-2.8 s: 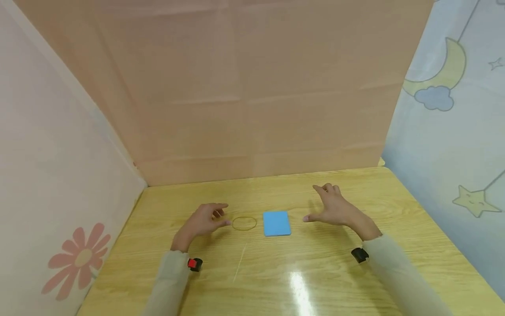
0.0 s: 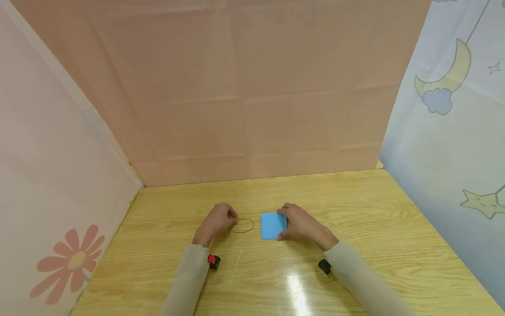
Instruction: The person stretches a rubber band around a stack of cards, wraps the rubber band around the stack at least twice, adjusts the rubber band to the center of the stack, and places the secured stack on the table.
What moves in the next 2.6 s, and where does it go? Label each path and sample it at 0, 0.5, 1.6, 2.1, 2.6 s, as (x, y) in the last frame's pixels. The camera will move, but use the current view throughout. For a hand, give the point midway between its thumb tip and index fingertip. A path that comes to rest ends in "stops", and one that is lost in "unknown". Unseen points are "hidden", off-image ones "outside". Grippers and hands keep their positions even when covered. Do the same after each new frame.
yellow rubber band: (242, 226) (243, 226) (243, 225) (245, 227) (256, 218)
left hand: (240, 224) (241, 225) (242, 223) (250, 217) (259, 208)
right hand: (281, 228) (282, 228) (289, 222) stops

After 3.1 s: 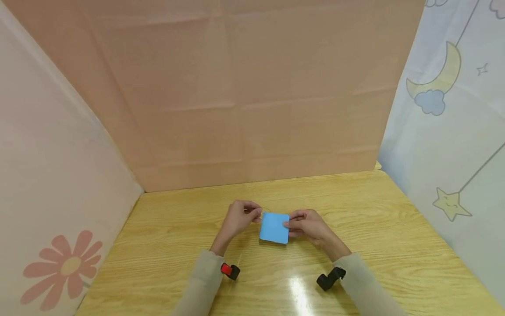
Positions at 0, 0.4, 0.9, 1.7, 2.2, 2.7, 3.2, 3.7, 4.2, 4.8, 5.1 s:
stack of blue cards: (275, 228) (276, 224) (277, 222) (281, 217) (282, 213) (285, 212) (284, 213) (287, 209) (286, 208) (279, 219) (277, 226)
yellow rubber band: (263, 221) (265, 219) (265, 218) (269, 215) (271, 213) (278, 214) (280, 215) (277, 210) (277, 206) (270, 217) (268, 224)
left hand: (265, 212) (265, 219) (265, 223) (268, 231) (269, 238) (275, 242) (289, 237) (279, 217) (282, 224) (273, 225) (274, 221)
right hand: (289, 225) (291, 222) (292, 220) (296, 215) (297, 211) (300, 210) (298, 212) (302, 208) (302, 206) (295, 219) (293, 225)

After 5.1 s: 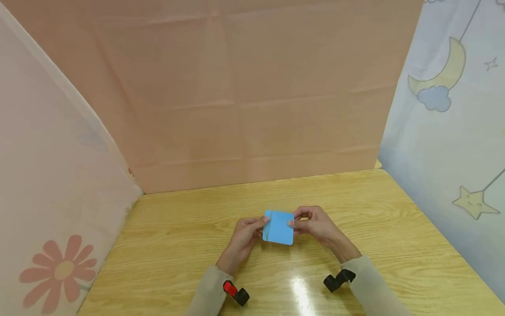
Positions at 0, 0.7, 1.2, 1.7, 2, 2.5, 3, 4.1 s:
yellow rubber band: (269, 226) (269, 233) (267, 236) (268, 237) (268, 234) (268, 234) (270, 224) (273, 218)
left hand: (275, 222) (274, 222) (270, 224) (269, 225) (271, 223) (269, 222) (266, 220) (275, 233)

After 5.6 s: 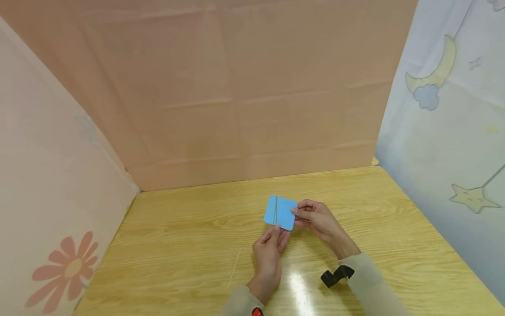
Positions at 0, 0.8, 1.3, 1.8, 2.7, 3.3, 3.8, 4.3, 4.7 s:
stack of blue cards: (281, 213) (281, 215) (281, 215) (279, 215) (281, 215) (281, 215) (283, 219) (279, 223) (277, 226)
yellow rubber band: (276, 212) (275, 213) (275, 214) (276, 214) (277, 213) (278, 214) (279, 218) (274, 223) (273, 226)
left hand: (285, 227) (275, 228) (278, 228) (285, 230) (283, 229) (285, 230) (276, 226) (271, 224) (268, 223)
right hand: (298, 213) (299, 215) (299, 215) (296, 214) (297, 213) (298, 214) (298, 215) (294, 218) (291, 221)

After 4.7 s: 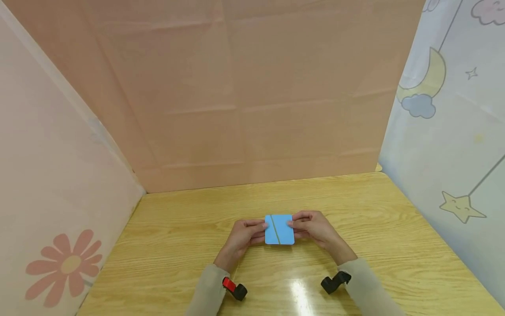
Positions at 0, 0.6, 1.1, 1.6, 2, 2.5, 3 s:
stack of blue cards: (279, 229) (278, 232) (277, 237) stops
yellow rubber band: (275, 229) (274, 232) (274, 237) stops
right hand: (293, 224) (291, 220) (281, 213) (271, 222) (270, 224) (271, 224) (274, 223)

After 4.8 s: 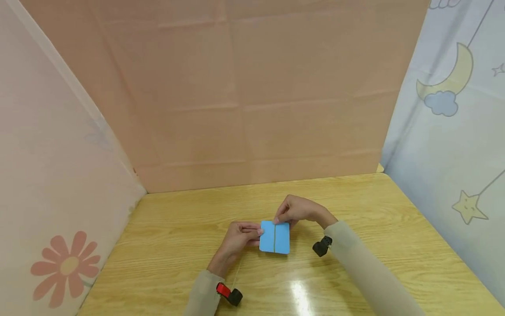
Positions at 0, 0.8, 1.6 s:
right hand: (279, 226) (279, 226) (292, 234)

